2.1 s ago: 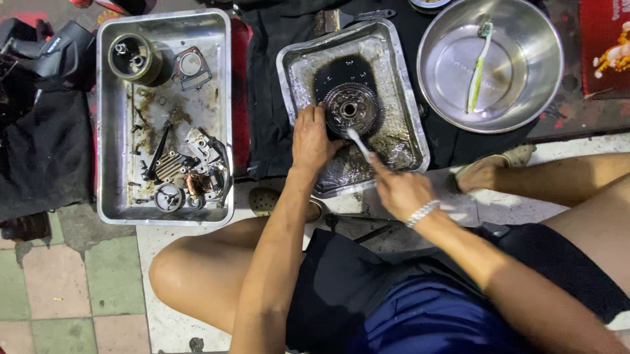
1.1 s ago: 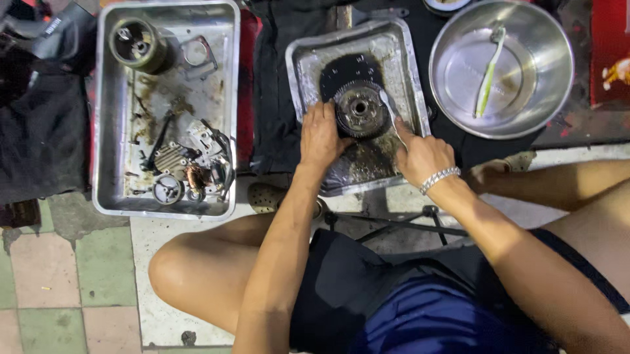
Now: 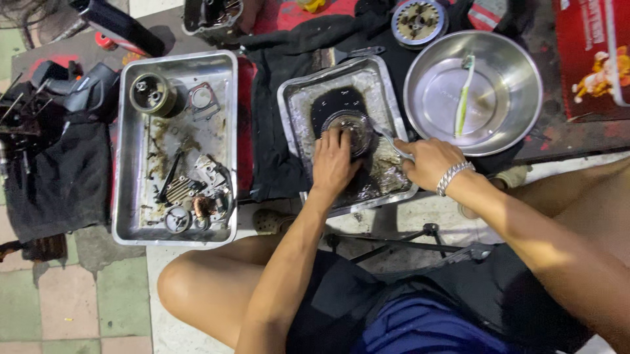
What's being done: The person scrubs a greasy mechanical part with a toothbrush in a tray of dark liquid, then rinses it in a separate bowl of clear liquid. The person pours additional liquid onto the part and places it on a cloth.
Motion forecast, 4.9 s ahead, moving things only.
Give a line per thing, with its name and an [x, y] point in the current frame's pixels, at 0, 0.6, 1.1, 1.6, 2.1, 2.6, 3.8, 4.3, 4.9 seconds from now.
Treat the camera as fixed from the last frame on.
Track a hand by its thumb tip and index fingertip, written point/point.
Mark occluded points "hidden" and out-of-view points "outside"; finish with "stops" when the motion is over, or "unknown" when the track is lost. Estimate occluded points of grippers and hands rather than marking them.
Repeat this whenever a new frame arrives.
round toothed metal clutch gear: [348, 134] [342, 133] [329, 136] [336, 133] [354, 127] [353, 130] [323, 137] [333, 149] [322, 138]
white and grey toothbrush: [396, 148] [404, 147] [394, 152] [390, 153] [397, 161] [394, 158] [360, 170] [370, 150] [356, 156]
left hand: [361, 163]/[347, 128] [334, 129]/[325, 122] [317, 138]/[301, 142] [310, 141]/[312, 139] [326, 145]/[331, 141] [326, 143]/[337, 148] [310, 142]/[304, 159] [327, 142]/[330, 138] [327, 155]/[310, 125]
right hand: [409, 165]/[396, 144] [407, 159]/[398, 139] [400, 167]/[389, 146] [399, 168]/[390, 146] [401, 171]/[393, 151] [399, 170]/[389, 149] [368, 184]/[359, 163] [378, 170]/[376, 148] [362, 175]/[360, 151]

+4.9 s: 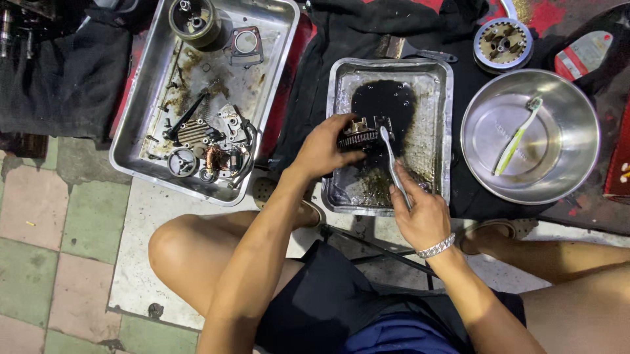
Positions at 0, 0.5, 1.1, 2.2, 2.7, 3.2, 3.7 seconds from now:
round toothed metal clutch gear: [362, 135] [365, 132] [372, 134] [383, 132] [386, 131] [383, 132] [384, 125]
white and grey toothbrush: [394, 167] [392, 165] [393, 172] [398, 160] [392, 160] [406, 148] [404, 157]
left hand: [361, 154]/[354, 117] [359, 148]/[350, 114] [363, 150]/[357, 114] [372, 147]/[373, 112] [375, 148]/[374, 112] [370, 149]/[367, 115] [367, 144]/[370, 109]
right hand: [394, 190]/[400, 164] [392, 183]/[394, 156] [395, 194]/[398, 170] [397, 186]/[399, 158] [395, 187]/[397, 158] [407, 172]/[409, 145] [404, 189]/[411, 162]

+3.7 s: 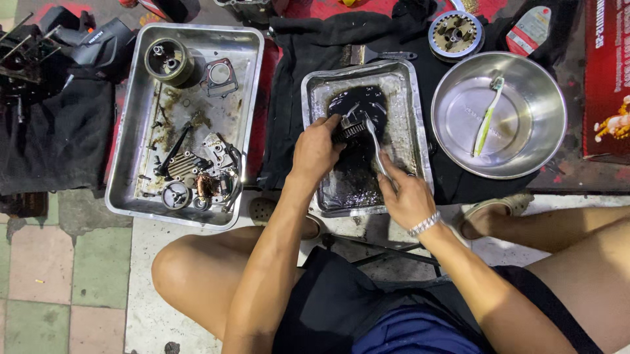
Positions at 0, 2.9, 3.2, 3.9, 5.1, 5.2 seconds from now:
round toothed metal clutch gear: [354, 127] [383, 116] [399, 115] [373, 122] stops
white and grey toothbrush: [378, 153] hidden [397, 145] [387, 161] [394, 160] [393, 162]
left hand: [342, 147]/[338, 114] [373, 126]/[373, 87] [378, 125]/[379, 92] [361, 143]/[354, 107] [367, 140]/[362, 104] [368, 141]/[364, 104]

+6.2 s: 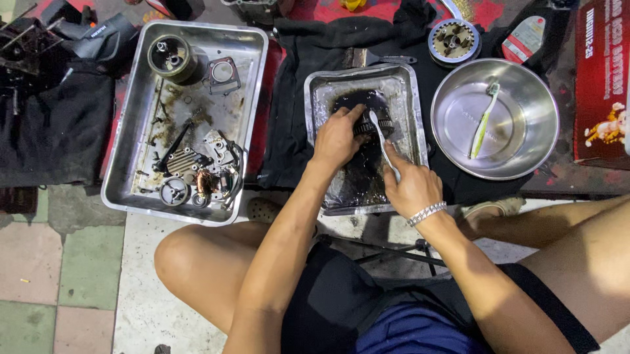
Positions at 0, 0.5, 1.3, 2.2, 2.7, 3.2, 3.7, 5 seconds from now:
white and grey toothbrush: [383, 145] [389, 156] [396, 155] [379, 154] [382, 153] [383, 134] [389, 136] [381, 157]
left hand: [364, 138]/[361, 102] [364, 139]/[360, 101] [352, 143]/[346, 114] [352, 140]/[350, 106] [353, 139]/[353, 106] [355, 141]/[355, 106] [356, 140]/[356, 106] [358, 139]/[362, 104]
right hand: [386, 169]/[386, 142] [391, 175]/[391, 146] [395, 174]/[397, 151] [382, 172]/[379, 145] [383, 175]/[383, 149] [385, 160]/[386, 134] [389, 161]/[391, 135] [382, 176]/[381, 148]

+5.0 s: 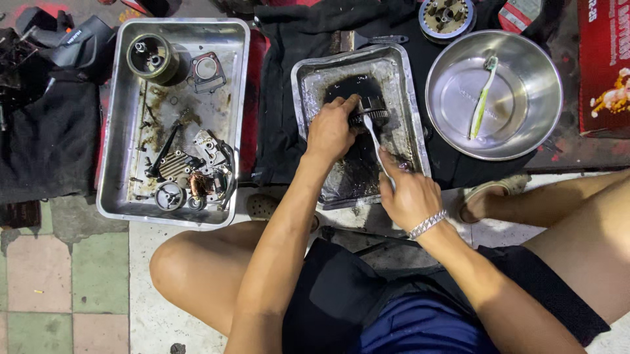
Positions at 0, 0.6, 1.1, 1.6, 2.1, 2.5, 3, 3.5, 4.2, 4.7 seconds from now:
white and grey toothbrush: [378, 149] [386, 146] [382, 144] [371, 132] [370, 134] [370, 130] [388, 144] [388, 152] [384, 143] [380, 147]
left hand: [353, 132]/[355, 95] [357, 134]/[343, 106] [353, 136]/[347, 100] [351, 134]/[348, 98] [354, 133]/[349, 97] [353, 133]/[349, 95] [354, 136]/[347, 100] [353, 138]/[354, 103] [354, 134]/[354, 97] [356, 134]/[356, 98]
right hand: [380, 170]/[377, 140] [391, 171]/[389, 143] [386, 165]/[384, 138] [379, 166]/[379, 138] [379, 167]/[376, 137] [376, 161]/[375, 130] [394, 173]/[393, 145] [390, 170]/[389, 140] [390, 171]/[388, 142] [383, 170]/[381, 142]

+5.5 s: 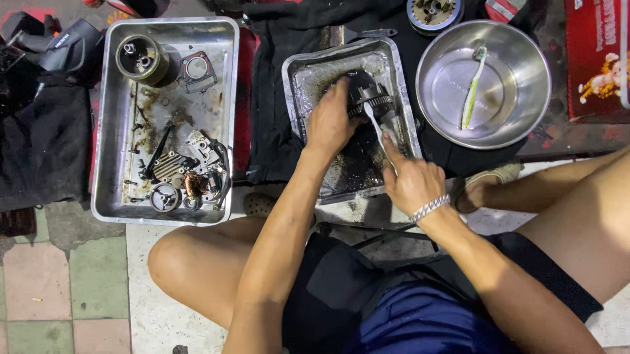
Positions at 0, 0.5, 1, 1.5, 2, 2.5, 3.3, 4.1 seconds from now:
round toothed metal clutch gear: [368, 103] [363, 113] [366, 108] [362, 110] [368, 108] [370, 107] [365, 111] [340, 112]
white and grey toothbrush: [379, 136] [378, 126] [379, 139] [384, 130] [378, 124] [377, 138] [382, 141] [393, 151]
left hand: [355, 124]/[345, 89] [354, 129]/[350, 100] [355, 127]/[352, 99] [355, 129]/[351, 94] [356, 127]/[354, 100] [356, 127]/[345, 91] [354, 129]/[353, 96] [330, 118]/[319, 104]
right hand: [386, 169]/[384, 138] [385, 159]/[382, 131] [380, 159]/[378, 132] [389, 158]/[388, 130] [385, 157]/[383, 129] [383, 161]/[381, 133] [385, 162]/[385, 135] [393, 172]/[394, 148]

